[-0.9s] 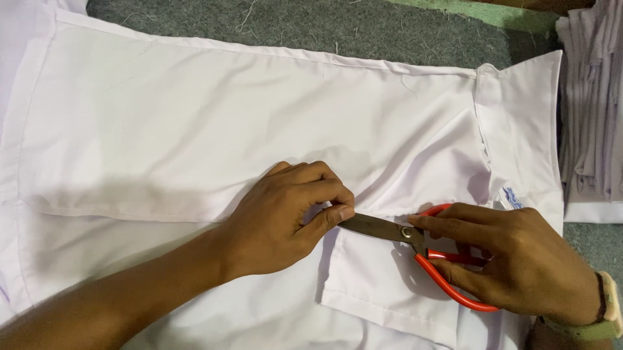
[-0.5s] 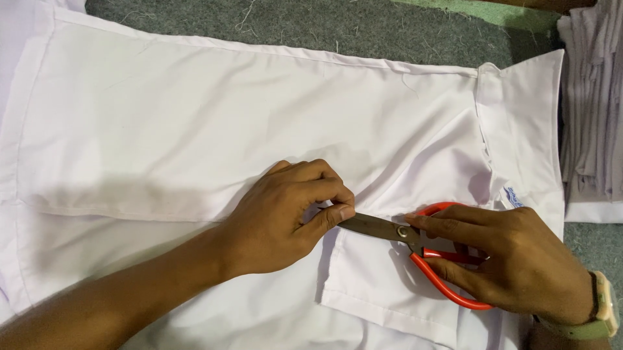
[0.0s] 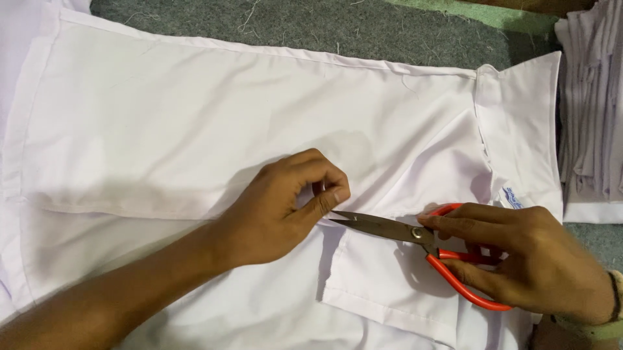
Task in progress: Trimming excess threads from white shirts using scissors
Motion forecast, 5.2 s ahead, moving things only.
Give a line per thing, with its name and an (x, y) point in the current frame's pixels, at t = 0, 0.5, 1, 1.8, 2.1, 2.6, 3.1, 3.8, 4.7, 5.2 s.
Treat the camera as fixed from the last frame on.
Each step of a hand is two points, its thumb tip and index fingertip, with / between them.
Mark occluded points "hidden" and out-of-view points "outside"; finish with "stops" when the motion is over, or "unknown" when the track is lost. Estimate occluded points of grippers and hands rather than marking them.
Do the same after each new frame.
red-handled scissors: (422, 235) (456, 213) (488, 166) (531, 90) (484, 20) (538, 27) (501, 53) (495, 57) (474, 110) (463, 105)
left hand: (342, 191)/(339, 201) (336, 39)/(336, 53) (371, 126)/(380, 106) (390, 226)/(392, 209) (383, 214)/(384, 212) (399, 219)/(398, 192) (402, 83)/(417, 70) (404, 52)/(402, 58) (400, 36)/(399, 41) (406, 40)/(405, 45)
right hand: (446, 268)/(425, 231) (469, 243)/(451, 199) (492, 196)/(495, 156) (522, 123)/(532, 87) (486, 45)/(499, 15) (528, 59)/(543, 19) (486, 78)/(505, 43) (481, 81)/(505, 44) (476, 131)/(478, 104) (468, 127)/(469, 95)

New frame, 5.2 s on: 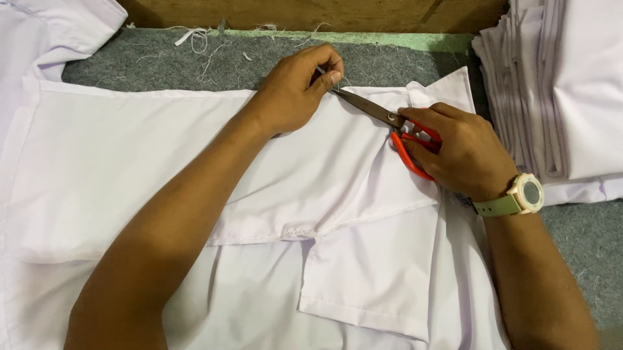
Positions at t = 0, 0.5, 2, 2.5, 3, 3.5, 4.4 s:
red-handled scissors: (396, 122) (395, 121) (398, 114) (375, 132) (373, 134) (373, 122) (346, 120)
left hand: (337, 74)/(336, 79) (340, 79)/(339, 84) (260, 22)/(271, 1) (249, 24)/outside (241, 66)/(250, 58) (275, 109)/(280, 108) (261, 85)/(263, 91)
right hand: (403, 140)/(399, 113) (405, 139)/(400, 112) (405, 127)/(404, 95) (380, 136)/(380, 117) (382, 140)/(377, 119) (386, 141)/(382, 110) (356, 136)/(348, 109)

